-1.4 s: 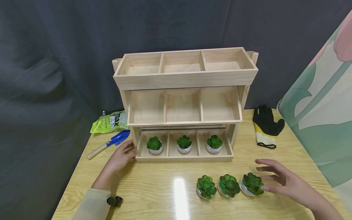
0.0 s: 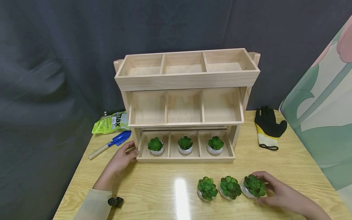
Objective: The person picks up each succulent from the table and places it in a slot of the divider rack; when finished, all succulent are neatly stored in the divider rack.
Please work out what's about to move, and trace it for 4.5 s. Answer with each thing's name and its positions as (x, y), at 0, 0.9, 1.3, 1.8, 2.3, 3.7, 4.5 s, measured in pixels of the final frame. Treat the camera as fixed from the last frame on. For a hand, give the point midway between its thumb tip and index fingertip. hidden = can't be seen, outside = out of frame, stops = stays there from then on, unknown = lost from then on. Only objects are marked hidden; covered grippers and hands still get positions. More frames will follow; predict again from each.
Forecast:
green succulent in white pot: (253, 186) (253, 185) (253, 184) (258, 179) (251, 171) (177, 130) (150, 108)
right hand: (258, 186) (256, 185) (258, 184) (262, 179) (256, 171) (183, 131) (155, 108)

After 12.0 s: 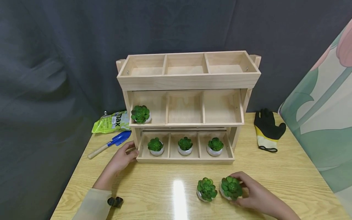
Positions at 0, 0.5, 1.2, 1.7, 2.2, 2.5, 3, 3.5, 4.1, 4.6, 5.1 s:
green succulent in white pot: (231, 188) (232, 175) (218, 152) (204, 132) (195, 117) (190, 109) (183, 102) (180, 104) (178, 107) (178, 110) (176, 115)
right hand: (234, 190) (234, 176) (222, 154) (209, 135) (200, 117) (195, 110) (188, 103) (185, 105) (184, 108) (185, 108) (189, 109)

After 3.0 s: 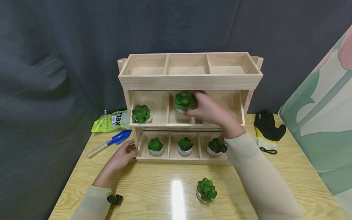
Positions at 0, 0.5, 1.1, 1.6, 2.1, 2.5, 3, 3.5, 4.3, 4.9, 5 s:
green succulent in white pot: (184, 102) (181, 105) (179, 108) (179, 110) (177, 115) stops
right hand: (189, 103) (185, 105) (185, 109) (186, 109) (190, 110) (195, 114) (205, 130) (215, 157) (219, 188) (213, 192) (212, 192)

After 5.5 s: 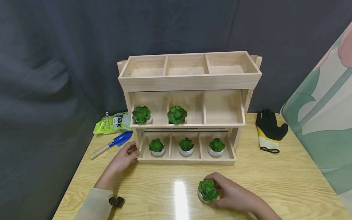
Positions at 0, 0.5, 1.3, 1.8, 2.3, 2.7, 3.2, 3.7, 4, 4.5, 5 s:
green succulent in white pot: (207, 191) (207, 191) (207, 190) (212, 183) (212, 173) (217, 154) (220, 134) (222, 115) (221, 110) (219, 106) (216, 106)
right hand: (211, 193) (210, 194) (210, 193) (215, 185) (214, 175) (221, 158) (225, 137) (227, 117) (226, 112) (223, 106) (220, 106)

